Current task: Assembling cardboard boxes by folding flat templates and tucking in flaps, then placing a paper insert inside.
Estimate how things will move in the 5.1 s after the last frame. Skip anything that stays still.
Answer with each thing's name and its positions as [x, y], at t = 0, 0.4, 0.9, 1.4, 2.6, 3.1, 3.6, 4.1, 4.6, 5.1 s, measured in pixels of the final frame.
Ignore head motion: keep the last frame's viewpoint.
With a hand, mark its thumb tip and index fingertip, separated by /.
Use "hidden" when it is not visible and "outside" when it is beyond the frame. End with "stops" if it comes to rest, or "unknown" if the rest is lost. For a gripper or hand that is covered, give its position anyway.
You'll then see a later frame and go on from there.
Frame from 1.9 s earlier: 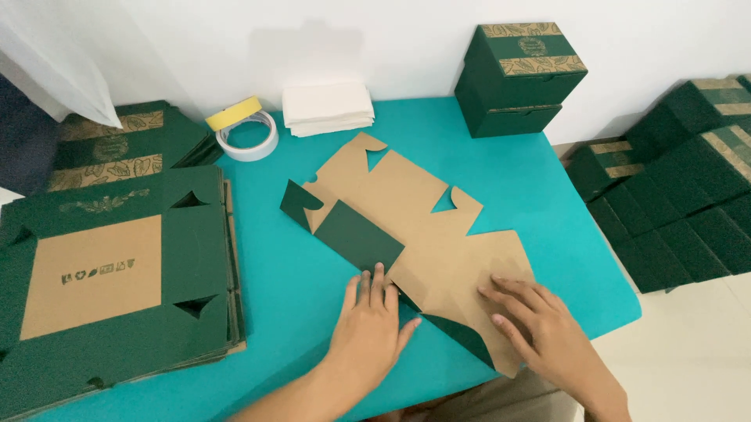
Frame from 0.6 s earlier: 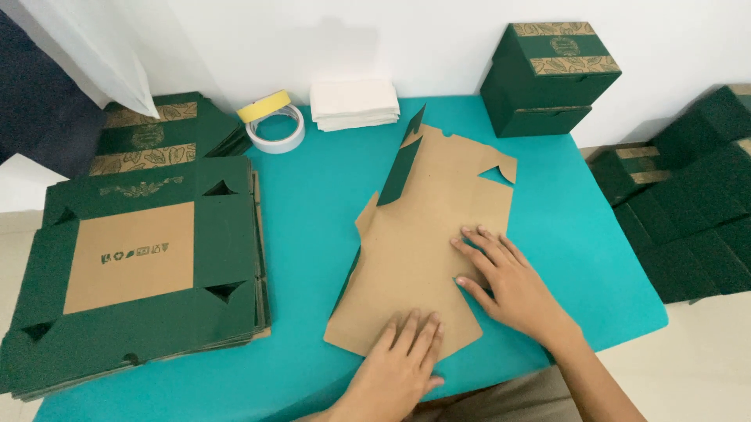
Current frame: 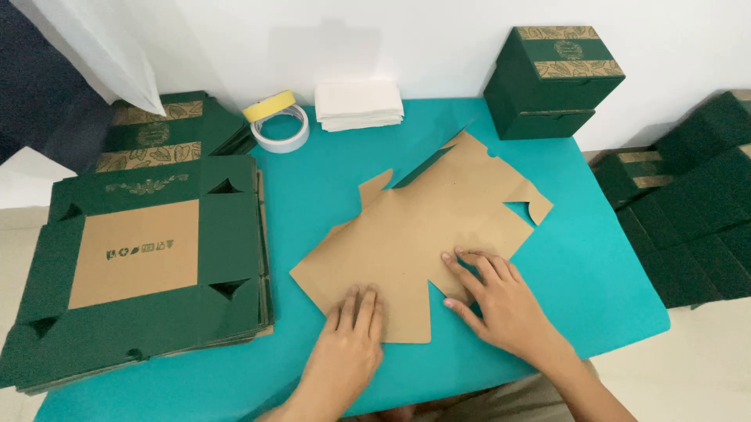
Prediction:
left hand: [375, 340]/[375, 296] [384, 337]/[394, 302] [327, 297]/[337, 285] [322, 288]/[333, 255] [337, 313]/[337, 282] [295, 305]/[309, 280] [296, 297]/[308, 280] [297, 291]/[303, 264] [337, 319]/[339, 286] [340, 307]/[340, 285]
right hand: [445, 299]/[447, 253] [445, 302]/[446, 253] [424, 307]/[420, 273] [380, 279]/[382, 266] [386, 300]/[362, 270] [375, 313]/[346, 280] [363, 317]/[336, 280] [352, 323]/[320, 289] [445, 264]/[428, 236] [432, 300]/[423, 260]

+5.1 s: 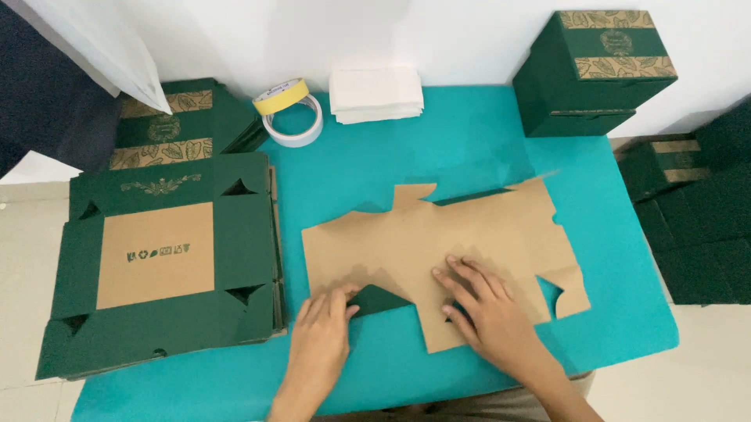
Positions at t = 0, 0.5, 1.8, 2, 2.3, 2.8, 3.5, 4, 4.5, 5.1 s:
left hand: [352, 311]/[352, 291] [390, 345]/[390, 319] [400, 342]/[406, 298] [396, 339]/[407, 299] [399, 344]/[406, 299] [455, 350]/[447, 312] [463, 352]/[447, 317] [480, 339]/[472, 291] [476, 332]/[468, 287] [472, 341]/[474, 296]
right hand: [443, 311]/[437, 270] [423, 347]/[428, 288] [447, 325]/[429, 298] [446, 325]/[432, 299] [455, 325]/[439, 303] [493, 330]/[494, 282] [516, 331]/[513, 276] [508, 303]/[557, 254] [497, 318]/[490, 288] [509, 312]/[508, 289]

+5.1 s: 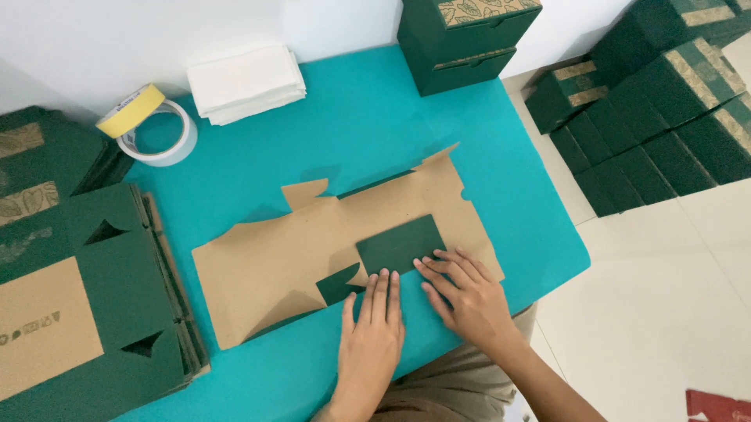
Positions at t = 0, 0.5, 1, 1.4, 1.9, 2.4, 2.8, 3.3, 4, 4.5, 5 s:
green and brown cardboard box template: [345, 244] [344, 242] [337, 243] [336, 244] [337, 247] [337, 245] [340, 248] [335, 245] [273, 256] [260, 262] [256, 265]
left hand: [398, 320]/[391, 277] [413, 310]/[407, 268] [436, 302]/[439, 263] [436, 289]/[448, 249] [433, 287]/[445, 243] [433, 288]/[444, 244] [385, 315]/[397, 280] [251, 359]/[246, 331] [249, 361]/[213, 336] [310, 314]/[309, 289] [312, 303]/[308, 285]
right hand: [424, 285]/[420, 262] [437, 277]/[433, 260] [467, 265]/[467, 243] [478, 303]/[477, 236] [469, 241]/[480, 208] [470, 242]/[485, 201] [475, 243]/[480, 216] [474, 250]/[483, 222] [411, 261]/[423, 236] [432, 287]/[427, 269] [403, 281]/[396, 272]

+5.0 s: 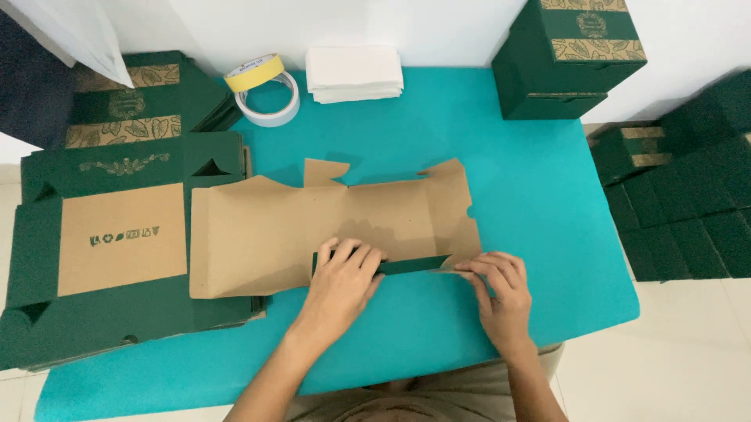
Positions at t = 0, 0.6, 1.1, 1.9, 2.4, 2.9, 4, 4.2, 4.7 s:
left hand: [379, 276]/[381, 257] [385, 278]/[393, 267] [386, 280]/[401, 272] [388, 281]/[401, 273] [387, 279]/[397, 270] [388, 278]/[395, 270] [328, 285]/[306, 265] [336, 299]/[302, 268] [333, 302]/[326, 289]
right hand: [465, 275]/[463, 264] [452, 257]/[457, 257] [449, 255]/[458, 262] [443, 256]/[451, 269] [432, 276]/[438, 261] [426, 274]/[440, 263] [436, 284]/[444, 258] [435, 277]/[443, 272] [439, 275]/[444, 269]

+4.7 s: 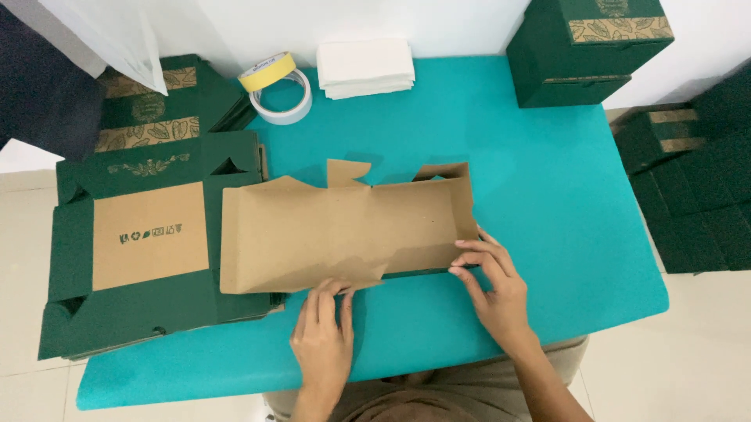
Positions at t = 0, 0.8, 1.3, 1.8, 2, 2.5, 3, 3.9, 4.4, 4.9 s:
green and brown cardboard box template: [352, 229] [361, 224] [359, 226] [361, 227] [361, 226] [361, 227] [364, 226] [391, 223] [403, 223] [396, 217]
left hand: [346, 298]/[339, 286] [388, 295]/[395, 276] [387, 287]/[390, 275] [390, 287]/[392, 274] [390, 291]/[395, 277] [391, 291]/[398, 279] [394, 295]/[409, 269] [407, 295]/[422, 261] [438, 373]/[421, 325] [370, 307]/[360, 267]
right hand: [452, 272]/[457, 266] [453, 273]/[452, 267] [444, 275]/[447, 266] [441, 270]/[444, 264] [442, 275]/[443, 267] [438, 276]/[442, 268] [438, 278]/[440, 271] [437, 283]/[434, 269] [495, 145]/[445, 143] [517, 211]/[462, 205]

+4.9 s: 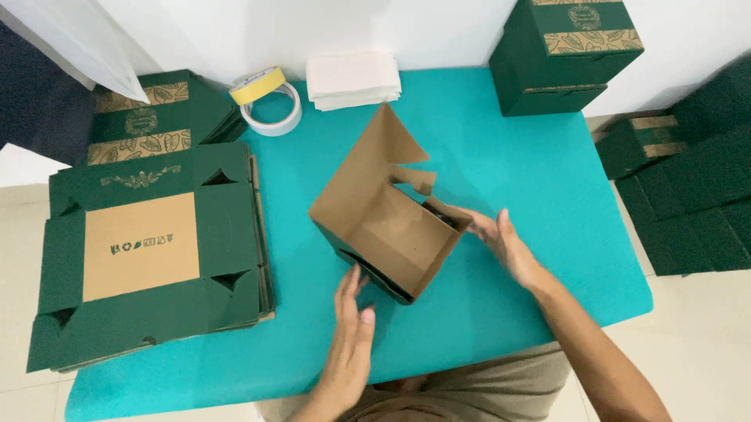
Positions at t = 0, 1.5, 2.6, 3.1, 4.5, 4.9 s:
green and brown cardboard box template: [390, 220] [418, 220] [422, 222] [415, 217] [407, 226] [405, 228]
left hand: [367, 307]/[356, 270] [382, 307]/[374, 281] [376, 301]/[392, 289] [365, 300]/[387, 286] [369, 313]/[364, 312] [367, 312]/[358, 311]
right hand: [505, 210]/[454, 207] [439, 292]/[438, 276] [439, 276]/[445, 264] [442, 292]/[426, 283] [433, 289]/[424, 282] [430, 288]/[422, 286]

